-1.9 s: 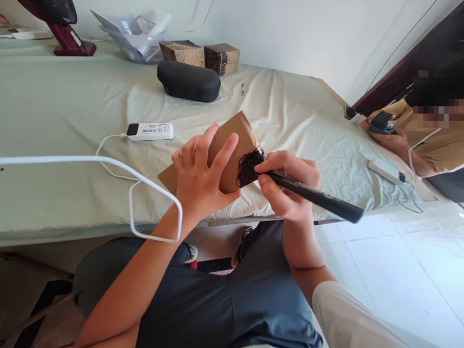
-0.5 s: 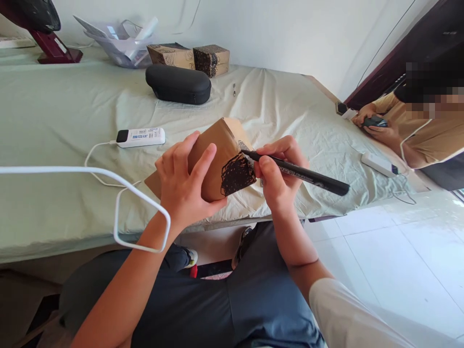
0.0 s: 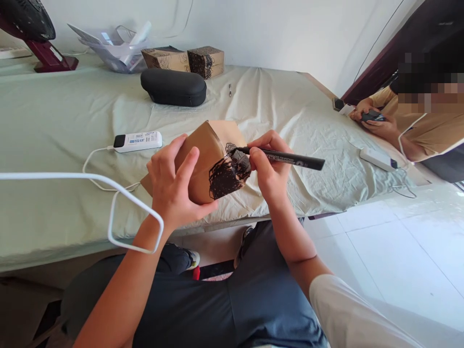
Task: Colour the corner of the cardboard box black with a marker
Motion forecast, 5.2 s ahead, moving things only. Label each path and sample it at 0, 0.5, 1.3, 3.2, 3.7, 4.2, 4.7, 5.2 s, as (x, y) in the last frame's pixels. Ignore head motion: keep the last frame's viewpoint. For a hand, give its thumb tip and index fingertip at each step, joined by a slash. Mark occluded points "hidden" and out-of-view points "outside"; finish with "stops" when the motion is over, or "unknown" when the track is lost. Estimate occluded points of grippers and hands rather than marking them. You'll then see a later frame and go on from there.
cardboard box with a blackened corner: (207, 162) (208, 158) (205, 157) (187, 150) (169, 153) stops
black marker pen: (281, 158) (283, 149) (285, 165) (226, 216) (261, 142) (246, 166) (242, 161) (239, 159)
left hand: (215, 193)/(201, 146) (208, 193)/(182, 143) (207, 188)/(157, 134) (213, 179)/(151, 140) (183, 184)/(120, 149) unknown
right hand: (248, 144)/(250, 153) (252, 143)/(257, 153) (259, 155)/(255, 159) (201, 193)/(195, 197) (255, 142)/(254, 131) (248, 170)/(245, 166) (241, 163)/(238, 158) (236, 157)/(237, 159)

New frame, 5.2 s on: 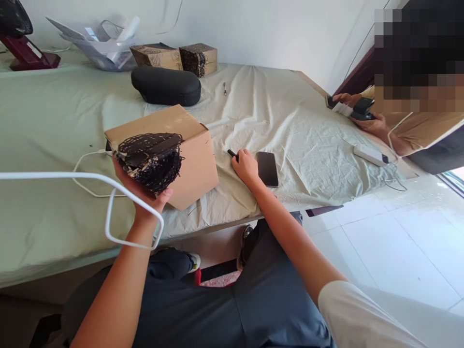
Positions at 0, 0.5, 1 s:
cardboard box with a blackened corner: (165, 157) (187, 149) (192, 152)
left hand: (177, 194)/(118, 154) (193, 183)/(145, 143) (196, 183)/(147, 140)

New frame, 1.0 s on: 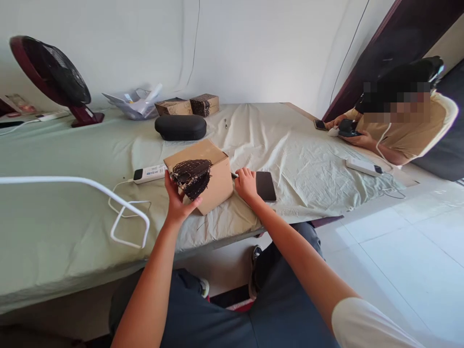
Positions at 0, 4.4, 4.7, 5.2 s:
right hand: (239, 178)/(234, 176) (242, 178)/(241, 178) (249, 173)/(248, 172) (250, 159)/(248, 160)

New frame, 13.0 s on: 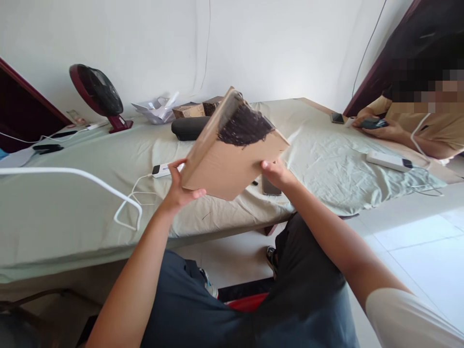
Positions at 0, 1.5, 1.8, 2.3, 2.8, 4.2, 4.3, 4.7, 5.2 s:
cardboard box with a blackened corner: (233, 147) (226, 164) (225, 170) (210, 154) (214, 160) (212, 168) (213, 168) (200, 151) (197, 147)
left hand: (203, 193)/(185, 163) (196, 179)/(205, 157) (212, 187)/(200, 154) (195, 176)/(187, 152) (200, 187)/(181, 153) (207, 194)/(176, 151) (207, 195)/(177, 152) (192, 175)/(161, 148) (192, 175)/(170, 152)
right hand: (261, 161)/(255, 130) (238, 187)/(249, 132) (245, 175)/(248, 134) (246, 179)/(252, 133) (240, 194)/(243, 140) (240, 174)/(241, 176) (240, 174)/(241, 176) (242, 175)/(240, 172) (234, 180)/(226, 158)

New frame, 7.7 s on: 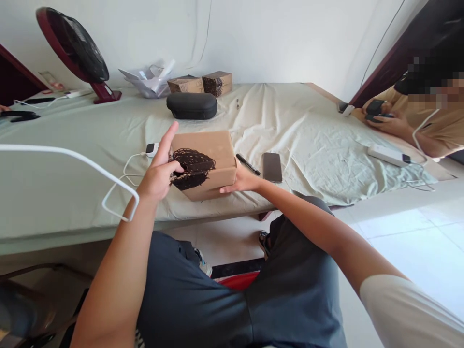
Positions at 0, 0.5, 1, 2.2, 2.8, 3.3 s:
cardboard box with a blackened corner: (204, 164) (203, 164) (202, 164) (221, 156) stops
black marker pen: (249, 165) (246, 159) hidden (266, 173) (272, 183) (278, 171)
right hand: (223, 190)/(225, 141) (243, 159)/(244, 158) (243, 157)/(244, 155) (244, 168)/(245, 167) (244, 174)/(245, 172) (253, 163)/(255, 164)

